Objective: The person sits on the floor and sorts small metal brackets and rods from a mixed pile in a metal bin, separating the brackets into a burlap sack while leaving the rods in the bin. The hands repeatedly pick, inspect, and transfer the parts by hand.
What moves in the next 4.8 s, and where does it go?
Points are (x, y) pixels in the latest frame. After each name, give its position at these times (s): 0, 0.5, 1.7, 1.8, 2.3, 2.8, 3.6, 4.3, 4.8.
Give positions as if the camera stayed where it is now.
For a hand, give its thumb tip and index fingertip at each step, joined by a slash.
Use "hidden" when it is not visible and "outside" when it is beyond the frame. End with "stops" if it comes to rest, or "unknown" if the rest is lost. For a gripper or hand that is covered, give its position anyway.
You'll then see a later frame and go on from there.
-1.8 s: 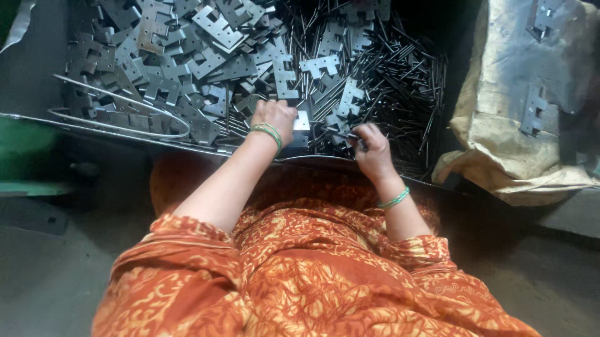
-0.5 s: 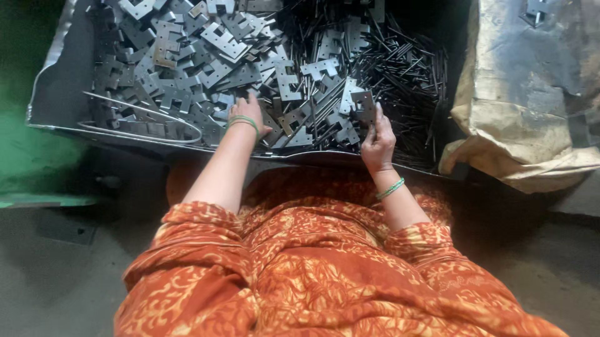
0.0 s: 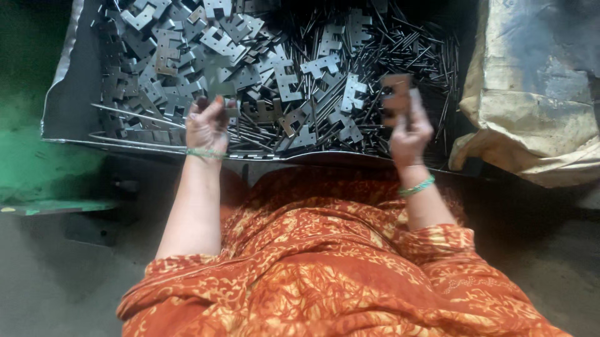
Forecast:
rusty notched metal bracket: (396, 98) (536, 69) hidden hidden hidden hidden hidden hidden hidden
shiny notched metal bracket: (396, 101) (535, 72) hidden hidden hidden hidden hidden hidden hidden
grey notched metal bracket: (221, 94) (304, 115) (299, 134) (309, 134) (354, 89) (376, 105) (414, 87) (548, 70) (548, 70)
rusty notched metal bracket: (345, 126) (345, 126) (405, 89) (371, 115) (360, 96) (376, 107) (414, 90) (557, 73) (557, 73)
grey notched metal bracket: hidden hidden hidden hidden hidden (301, 113) (238, 78) (280, 101) (221, 119)
shiny notched metal bracket: (353, 94) (353, 94) (353, 94) (353, 94) (353, 94) (353, 94) (353, 94) (353, 94) (361, 72)
left hand: (223, 100)/(215, 91) (300, 123)/(293, 113) (302, 116)/(316, 109) (307, 118)/(325, 113) (311, 110)/(304, 95) (293, 124)/(284, 114) (260, 92)/(251, 70) (275, 113)/(269, 102) (235, 104)/(234, 97)
right hand: (409, 113)/(419, 85) (540, 91)/(549, 56) (409, 88)/(413, 74) (377, 107)/(379, 76) (365, 116)/(366, 88) (386, 123)/(388, 99) (433, 108)/(436, 83) (376, 79)/(394, 59) (357, 76)/(361, 70)

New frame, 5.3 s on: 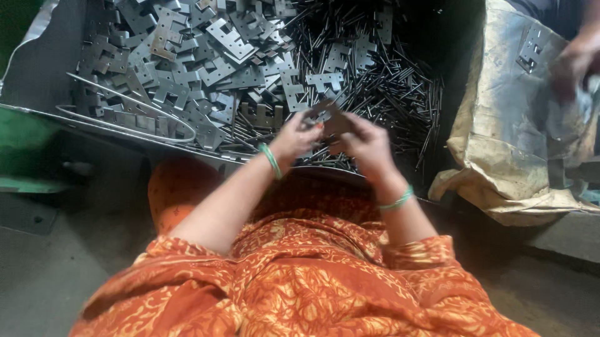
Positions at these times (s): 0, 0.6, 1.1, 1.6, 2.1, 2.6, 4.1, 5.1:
grey notched metal bracket: (317, 112) (513, 129) (513, 129) hidden hidden hidden hidden hidden
shiny notched metal bracket: (336, 120) (521, 132) (521, 132) hidden hidden hidden hidden hidden
notched metal bracket with rusty side: (293, 147) (293, 147) (284, 150) (350, 119) (333, 127) (518, 117) (537, 116) hidden
dark notched metal bracket: (262, 116) (264, 114) (272, 103) (258, 95) (327, 121) (519, 114) (537, 113) hidden
grey notched metal bracket: (294, 94) (294, 94) (294, 94) (294, 94) (294, 94) (284, 79) (364, 136) (324, 131)
grey notched metal bracket: hidden hidden hidden hidden hidden hidden (287, 87) (321, 122)
left hand: (315, 119)/(317, 114) (287, 117)/(269, 108) (276, 118)/(265, 109) (275, 100)/(278, 99) (328, 110)/(330, 108) (289, 103)/(291, 103) (290, 106)/(276, 98) (315, 107)/(328, 115)
right hand: (347, 137)/(344, 113) (456, 119)/(456, 100) (314, 151)/(296, 141) (364, 126)/(361, 124) (345, 137)/(346, 128) (513, 126)/(522, 122) (373, 138)/(380, 123) (332, 146)/(330, 111)

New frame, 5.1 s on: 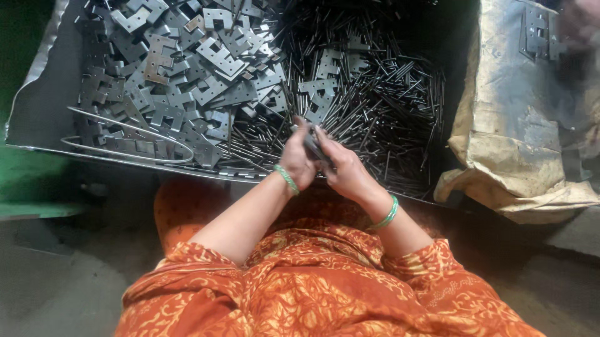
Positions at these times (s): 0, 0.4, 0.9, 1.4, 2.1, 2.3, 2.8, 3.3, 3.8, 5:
grey notched metal bracket: (316, 145) (516, 100) (536, 115) (536, 115) hidden hidden hidden hidden hidden hidden
grey notched metal bracket: (310, 139) (516, 97) (541, 117) (541, 117) hidden hidden hidden hidden hidden hidden
grey notched metal bracket: (319, 106) (319, 106) (319, 106) (337, 111) (440, 144) (410, 131) (358, 135) (448, 125) (543, 114) hidden
grey notched metal bracket: hidden hidden (286, 84) (251, 36) (439, 142) (411, 129) (354, 120) (448, 119) (551, 118) hidden
grey notched metal bracket: hidden hidden hidden (268, 101) (292, 120) (277, 118) (259, 109) (264, 100) (261, 56) (355, 100)
shiny notched metal bracket: (317, 87) (317, 87) (317, 87) (317, 87) (317, 87) (317, 87) (317, 87) (317, 87) (319, 83) (358, 111)
left hand: (309, 120)/(323, 126) (283, 114)/(280, 99) (295, 121)/(289, 110) (238, 89)/(235, 75) (284, 126)/(285, 117) (287, 101)/(289, 104) (334, 122)/(328, 119) (285, 115)/(279, 101) (264, 72)/(257, 55) (329, 113)/(314, 102)
right hand: (327, 157)/(323, 123) (508, 126)/(524, 101) (372, 100)/(375, 73) (334, 122)/(333, 110) (442, 129)/(437, 130) (405, 134)/(407, 116) (371, 139)/(369, 115) (512, 119)/(523, 99) (327, 99)/(311, 78) (372, 119)/(370, 98)

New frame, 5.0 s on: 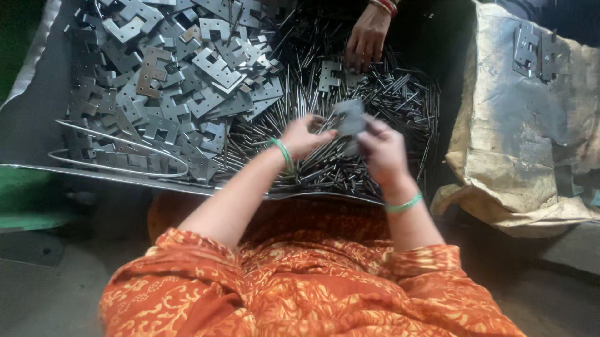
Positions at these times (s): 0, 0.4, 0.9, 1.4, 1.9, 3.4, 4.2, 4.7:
grey notched metal bracket: (349, 116) (539, 123) (513, 123) (513, 123) hidden hidden hidden hidden
shiny notched metal bracket: (352, 126) (539, 127) (519, 125) (519, 125) hidden hidden hidden hidden
grey notched metal bracket: (330, 77) (330, 77) (325, 62) (347, 65) (396, 143) (551, 161) hidden hidden
grey notched metal bracket: hidden hidden (268, 130) (268, 111) (272, 120) (554, 164) hidden hidden
left hand: (325, 128)/(310, 116) (240, 114)/(240, 108) (262, 134)/(264, 120) (274, 121)/(270, 109) (279, 127)/(279, 126) (224, 163)/(223, 148) (212, 170)/(207, 164) (220, 161)/(217, 159)
right hand: (366, 134)/(364, 113) (530, 142)/(548, 121) (314, 79)/(330, 58) (349, 99)/(347, 77) (403, 135)/(403, 122) (447, 169)/(446, 158) (413, 175)/(414, 172) (403, 172)/(401, 166)

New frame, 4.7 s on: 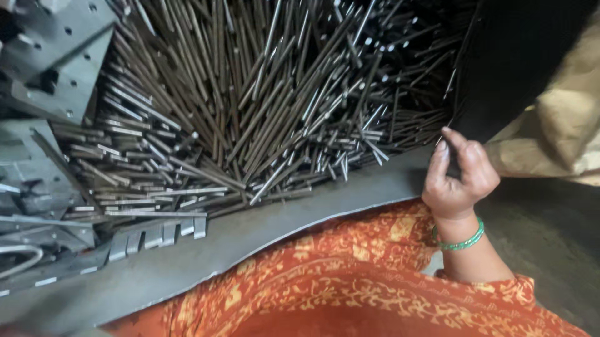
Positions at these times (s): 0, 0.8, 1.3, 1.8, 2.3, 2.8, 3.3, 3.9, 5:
U-shaped metal wire tool: (17, 260) (17, 260) (17, 260) (17, 260) (17, 260) (17, 260) (17, 260) outside outside
left hand: (48, 251)/(37, 240) (4, 284)/outside (226, 205)/(172, 152) (81, 191)/(86, 170) outside outside outside outside outside/(586, 161)
right hand: (449, 141)/(447, 132) (455, 157)/(453, 152) (468, 142)/(471, 136) (476, 155)/(479, 149) (457, 150)/(458, 143) (435, 142)/(437, 122) (458, 129)/(458, 123) (467, 136)/(470, 125) (587, 102)/outside

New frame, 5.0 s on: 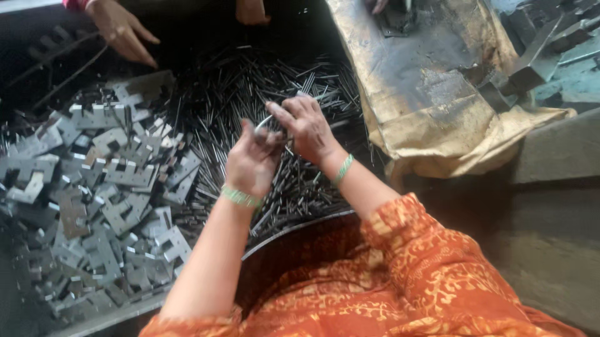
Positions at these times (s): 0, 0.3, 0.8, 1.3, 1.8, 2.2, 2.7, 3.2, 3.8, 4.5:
U-shaped metal wire tool: (269, 126) (285, 91) (249, 117) (170, 180) (322, 121) (280, 116) (218, 176) (218, 172) (294, 133) (204, 191)
left hand: (245, 124)/(262, 136) (265, 80)/(282, 92) (249, 133)/(247, 132) (128, 233)/(133, 229) (322, 120)/(323, 117) (280, 122)/(272, 123) (201, 215)/(192, 209) (180, 222)/(175, 208) (301, 133)/(294, 134) (167, 234)/(159, 229)
right hand: (285, 126)/(272, 104) (291, 93)/(288, 79) (248, 133)/(249, 112) (176, 213)/(146, 192) (321, 129)/(330, 121) (278, 133)/(279, 117) (216, 208)/(207, 182) (208, 205)/(207, 183) (291, 147)/(303, 135) (191, 225)/(171, 195)

